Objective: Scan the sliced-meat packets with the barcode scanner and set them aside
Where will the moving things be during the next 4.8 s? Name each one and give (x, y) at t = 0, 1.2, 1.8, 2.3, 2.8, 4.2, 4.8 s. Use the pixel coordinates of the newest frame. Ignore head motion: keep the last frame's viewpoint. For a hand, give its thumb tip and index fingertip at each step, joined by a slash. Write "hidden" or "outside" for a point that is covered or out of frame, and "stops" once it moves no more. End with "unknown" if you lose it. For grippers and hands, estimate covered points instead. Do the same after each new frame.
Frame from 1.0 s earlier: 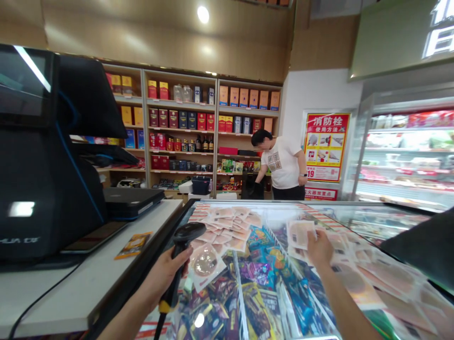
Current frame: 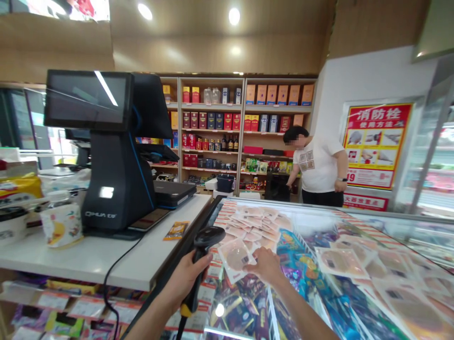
black handheld barcode scanner: (204, 251) (242, 251) (235, 253) (232, 240) (230, 240) (220, 250) (235, 246)
sliced-meat packet: (236, 257) (273, 230) (269, 229) (304, 231) (342, 245) (345, 253) (345, 253)
sliced-meat packet: hidden hidden hidden hidden (248, 246) (266, 253) (280, 231)
left hand: (213, 252)/(208, 265) (250, 258)/(245, 267) (244, 258)/(237, 268) (241, 242)/(236, 253) (241, 242)/(235, 256) (230, 251)/(224, 264) (244, 251)/(236, 266)
right hand: (246, 266)/(252, 261) (283, 227)/(280, 230) (282, 225)/(278, 226) (319, 227)/(314, 228) (362, 241)/(361, 242) (274, 246)/(271, 250) (286, 240)/(283, 237)

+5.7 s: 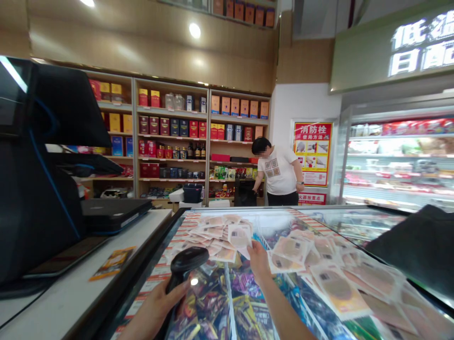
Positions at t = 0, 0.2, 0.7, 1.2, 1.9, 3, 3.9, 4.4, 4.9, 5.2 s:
black handheld barcode scanner: (184, 273) (185, 273) (187, 277) (192, 267) (180, 243) (185, 253) (182, 253) (192, 255) (200, 261) (201, 262)
sliced-meat packet: (240, 237) (240, 237) (238, 238) (238, 238) (294, 246) stops
sliced-meat packet: hidden hidden hidden hidden (224, 253) (229, 244) (238, 251) (248, 234) (242, 237) (246, 235)
left hand: (196, 278)/(188, 294) (196, 278)/(189, 294) (197, 279)/(190, 297) (203, 268)/(197, 291) (191, 243)/(188, 253) (188, 255)/(190, 260) (186, 253)/(191, 262) (194, 259)/(199, 269) (202, 266)/(205, 278) (202, 267)/(205, 279)
right hand: (248, 246)/(246, 241) (248, 246)/(246, 241) (247, 247)/(246, 242) (246, 247)/(246, 243) (307, 244)/(303, 240) (242, 243)/(241, 245) (245, 247)/(250, 247) (249, 234)/(249, 229) (245, 238)/(245, 233) (249, 235)/(249, 231)

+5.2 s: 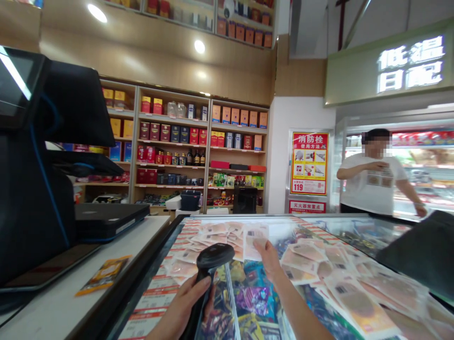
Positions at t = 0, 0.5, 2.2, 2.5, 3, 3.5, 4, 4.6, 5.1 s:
black handheld barcode scanner: (209, 271) (192, 272) (175, 281) (178, 279) (202, 279) (212, 285) (200, 279) (168, 282) (151, 291)
sliced-meat packet: (255, 242) (299, 241) (307, 253) (307, 253) (307, 253) (307, 253) hidden hidden hidden
sliced-meat packet: hidden (220, 260) (232, 274) (234, 279) (252, 248) (256, 246) (295, 244) (298, 257) (305, 257)
left hand: (211, 276)/(214, 291) (197, 270)/(199, 289) (184, 279)/(184, 296) (186, 277)/(186, 296) (207, 280)/(206, 304) (220, 290)/(216, 308) (207, 278)/(202, 302) (178, 280)/(173, 303) (160, 289)/(158, 313)
right hand: (257, 242)/(256, 238) (298, 241)/(301, 243) (231, 277)/(237, 272) (235, 271)/(239, 266) (257, 243)/(257, 241) (261, 242)/(260, 240) (297, 238)/(298, 236) (298, 244)/(299, 236) (216, 269)/(212, 266)

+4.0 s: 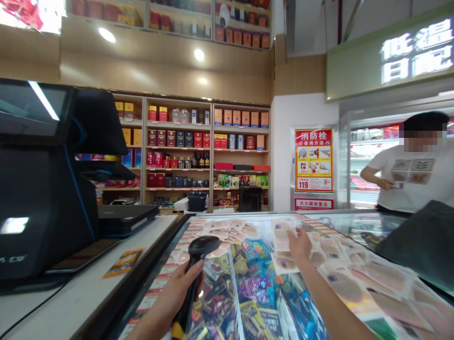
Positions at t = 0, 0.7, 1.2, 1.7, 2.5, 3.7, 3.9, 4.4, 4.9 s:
black handheld barcode scanner: (199, 261) (173, 262) (160, 269) (171, 270) (182, 268) (170, 262) (161, 269) (142, 277) (158, 274)
sliced-meat packet: (285, 234) (288, 245) (292, 244) (292, 244) (292, 244) hidden hidden hidden hidden
sliced-meat packet: hidden hidden (203, 258) (211, 262) hidden (266, 240) (269, 249) (262, 248) (262, 248)
left hand: (204, 259)/(200, 278) (181, 261)/(178, 279) (167, 267)/(166, 286) (178, 269)/(175, 289) (188, 268)/(187, 285) (178, 263)/(174, 281) (168, 267)/(163, 288) (149, 275)/(147, 294) (166, 272)/(163, 292)
right hand: (291, 231)/(293, 229) (292, 236)/(293, 229) (217, 259)/(214, 257) (221, 269)/(227, 261) unknown

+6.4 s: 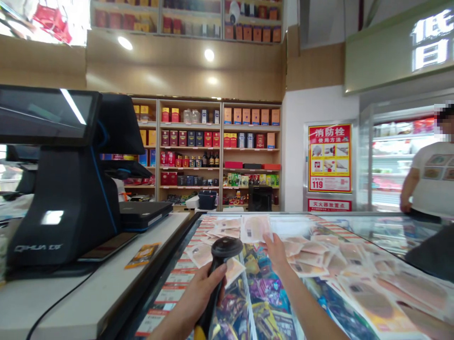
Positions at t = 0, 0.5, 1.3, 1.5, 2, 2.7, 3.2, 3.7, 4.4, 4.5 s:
black handheld barcode scanner: (221, 263) (222, 262) (212, 258) (213, 257) (194, 267) (187, 270) (209, 264) (211, 263) (212, 261) (215, 261)
sliced-meat packet: (255, 229) (257, 227) (279, 226) (287, 233) (301, 246) (301, 246) (301, 246) (301, 246) hidden hidden
sliced-meat packet: (231, 271) (231, 271) (231, 271) (231, 271) (231, 271) (240, 253) (246, 241) (251, 239) (292, 243) (295, 244)
left hand: (227, 264)/(225, 282) (229, 263)/(226, 283) (220, 258)/(216, 277) (219, 257)/(216, 275) (200, 265)/(196, 284) (191, 272)/(188, 290) (213, 265)/(209, 286) (217, 266)/(212, 287) (218, 262)/(213, 282) (221, 262)/(215, 282)
right hand: (264, 235)/(264, 235) (264, 234)/(266, 234) (291, 231)/(290, 232) (297, 234)/(298, 235) (260, 244)/(263, 241) unknown

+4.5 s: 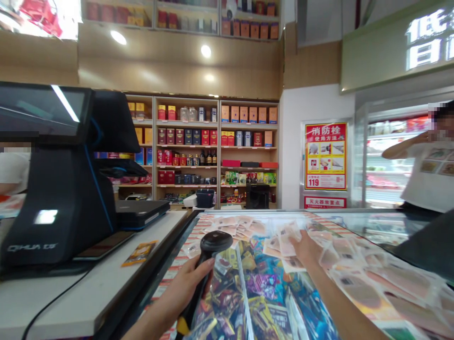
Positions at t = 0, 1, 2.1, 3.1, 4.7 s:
black handheld barcode scanner: (210, 256) (177, 260) (179, 256) (193, 242) (184, 242)
sliced-meat packet: (289, 239) (307, 244) hidden hidden hidden
sliced-meat packet: (194, 248) (194, 248) hidden (283, 231) (273, 228)
left hand: (216, 257)/(210, 276) (182, 261)/(178, 281) (183, 257)/(179, 277) (198, 243)/(194, 259) (189, 244)/(187, 259)
right hand: (293, 236)/(299, 233) (282, 249)/(281, 248) unknown

